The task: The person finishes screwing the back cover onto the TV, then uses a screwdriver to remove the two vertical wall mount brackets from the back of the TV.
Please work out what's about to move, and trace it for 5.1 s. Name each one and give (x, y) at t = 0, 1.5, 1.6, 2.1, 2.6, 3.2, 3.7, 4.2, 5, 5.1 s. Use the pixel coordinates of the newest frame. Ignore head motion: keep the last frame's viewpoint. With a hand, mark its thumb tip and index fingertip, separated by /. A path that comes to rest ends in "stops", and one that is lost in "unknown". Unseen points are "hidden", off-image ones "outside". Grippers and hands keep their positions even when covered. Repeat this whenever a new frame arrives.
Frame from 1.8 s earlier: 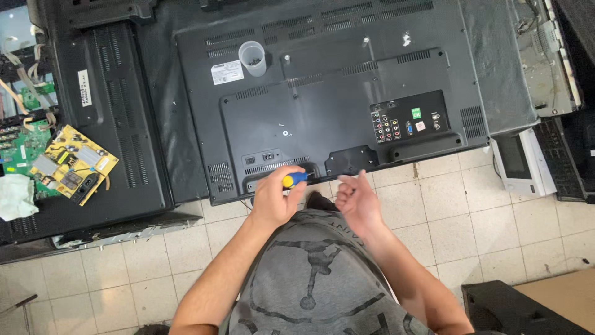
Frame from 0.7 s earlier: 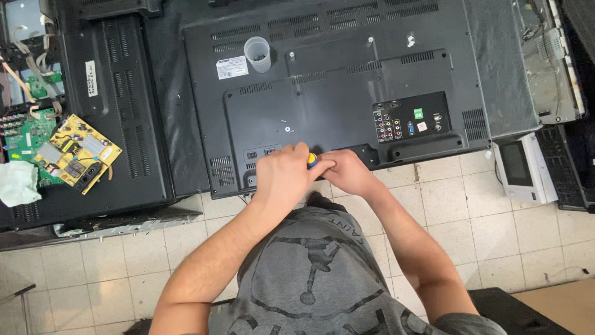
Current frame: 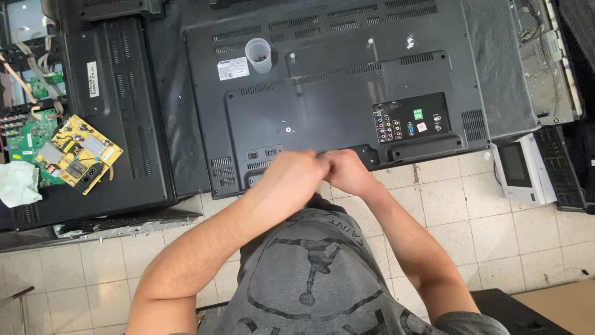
blue and yellow screwdriver: hidden hidden hidden (290, 184) (253, 193) (266, 198) (266, 203) (275, 216) (254, 199) (256, 200)
left hand: (318, 175)/(313, 175) (312, 178)/(311, 182) (315, 180)/(315, 184) (279, 198)/(286, 177) (232, 192)/(238, 182) (258, 204)/(253, 194) (260, 210)/(253, 202) (283, 228)/(270, 216) (248, 202)/(241, 197) (253, 204)/(244, 200)
right hand: (320, 172)/(325, 174) (319, 173)/(328, 177) (318, 173)/(326, 176) (355, 165)/(343, 157) (318, 172)/(303, 175) (312, 166)/(295, 170) (308, 164)/(292, 168) (301, 167)/(286, 176) (297, 169)/(280, 170) (296, 171)/(279, 171)

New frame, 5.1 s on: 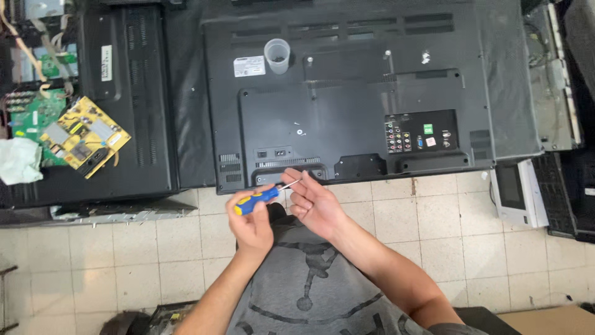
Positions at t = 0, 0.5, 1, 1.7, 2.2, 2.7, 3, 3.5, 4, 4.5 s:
blue and yellow screwdriver: (265, 196) (224, 188) (233, 182) (253, 175) stops
left hand: (261, 200)/(253, 195) (227, 184)/(215, 179) (244, 179)/(232, 173) (255, 183)/(249, 176) (249, 196)/(250, 193) (249, 199)/(251, 185) (253, 192)/(247, 183) (243, 193)/(246, 183) (252, 187)/(244, 171) (246, 186)/(246, 173)
right hand: (304, 172)/(287, 170) (326, 165)/(312, 173) (321, 160)/(312, 169) (260, 180)/(266, 183) stops

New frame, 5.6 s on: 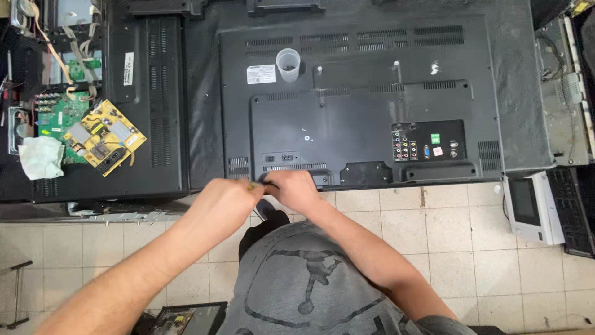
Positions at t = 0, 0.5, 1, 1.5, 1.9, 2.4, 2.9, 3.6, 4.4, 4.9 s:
blue and yellow screwdriver: (256, 187) (259, 175) (265, 181) (272, 188) (337, 206) (344, 201) (350, 201) (372, 181) hidden hidden
left hand: (248, 196)/(253, 193) (262, 182)/(246, 181) (254, 181)/(248, 182) (262, 200)/(267, 183) (339, 207)/(338, 201) (342, 200)/(341, 199) (356, 205)/(352, 197) (377, 185)/(372, 177) (379, 185)/(369, 185) (372, 182)/(375, 166)
right hand: (265, 185)/(268, 186) (360, 210)/(360, 210) (328, 253)/(336, 238) (350, 217)/(331, 207) (372, 190)/(353, 186) (385, 184)/(364, 180) (390, 182)/(353, 182) (387, 195)/(385, 186) (369, 187)/(369, 190) (362, 189)/(364, 188)

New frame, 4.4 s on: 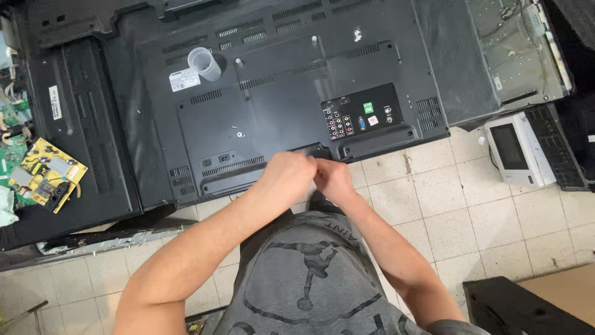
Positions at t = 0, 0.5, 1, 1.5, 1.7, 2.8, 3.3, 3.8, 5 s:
blue and yellow screwdriver: hidden hidden hidden hidden hidden (271, 139) (330, 145) (334, 117) hidden
left hand: (312, 170)/(304, 171) (303, 169)/(305, 152) (300, 169)/(299, 176) (295, 170)/(297, 172) (290, 174)/(295, 170) (263, 144)/(262, 137) (340, 145)/(328, 138) (345, 118)/(335, 111) (359, 112)/(352, 114)
right hand: (317, 172)/(317, 176) (313, 176)/(314, 174) (312, 172)/(312, 171) (307, 170)/(308, 165) (376, 188)/(369, 187) (335, 131)/(324, 133) (359, 113)/(344, 121) (449, 120)/(415, 128) (353, 122)/(353, 128)

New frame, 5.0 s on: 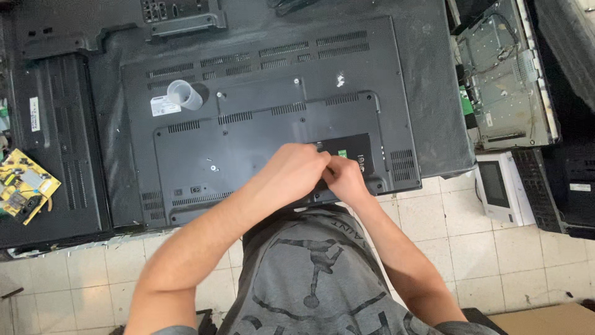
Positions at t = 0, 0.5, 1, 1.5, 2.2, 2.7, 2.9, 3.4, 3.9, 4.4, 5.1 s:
left hand: (323, 169)/(317, 169) (325, 160)/(315, 170) (321, 173)/(320, 168) (317, 167)/(316, 164) (317, 176)/(314, 173) (309, 172)/(309, 171) (306, 164)/(311, 159) (305, 176)/(303, 179) (317, 183)/(302, 178) (294, 201)/(313, 170) (295, 187)/(316, 169)
right hand: (326, 167)/(325, 174) (331, 167)/(334, 176) (325, 170)/(327, 170) (325, 170)/(329, 174) (326, 170)/(328, 177) (319, 172)/(325, 172) (323, 172)/(328, 175) (321, 171)/(326, 175) (320, 167)/(324, 172) (323, 164)/(315, 163) (320, 169)/(315, 163)

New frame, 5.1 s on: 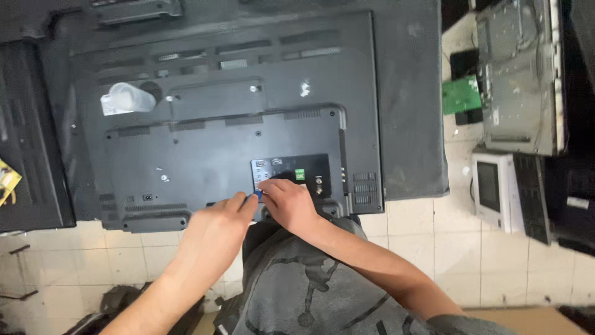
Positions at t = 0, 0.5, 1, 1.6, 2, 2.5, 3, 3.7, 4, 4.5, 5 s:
blue and yellow screwdriver: (256, 195) (22, 227) (50, 194) (76, 172) (72, 172) (71, 172) (77, 174) stops
left hand: (224, 222)/(247, 204) (49, 221)/(49, 210) (65, 191)/(69, 200) (84, 169)/(88, 179) (79, 170)/(81, 183) (78, 168)/(82, 185) (86, 170)/(90, 180) stops
right hand: (265, 193)/(260, 186) (200, 174)/(199, 162) (156, 104)/(154, 98) (194, 85)/(207, 73) (252, 86)/(269, 98) (275, 143)/(289, 150) (305, 193)/(338, 174) (315, 192)/(336, 175) (314, 192)/(336, 176) (315, 191)/(338, 176) (308, 189)/(333, 177)

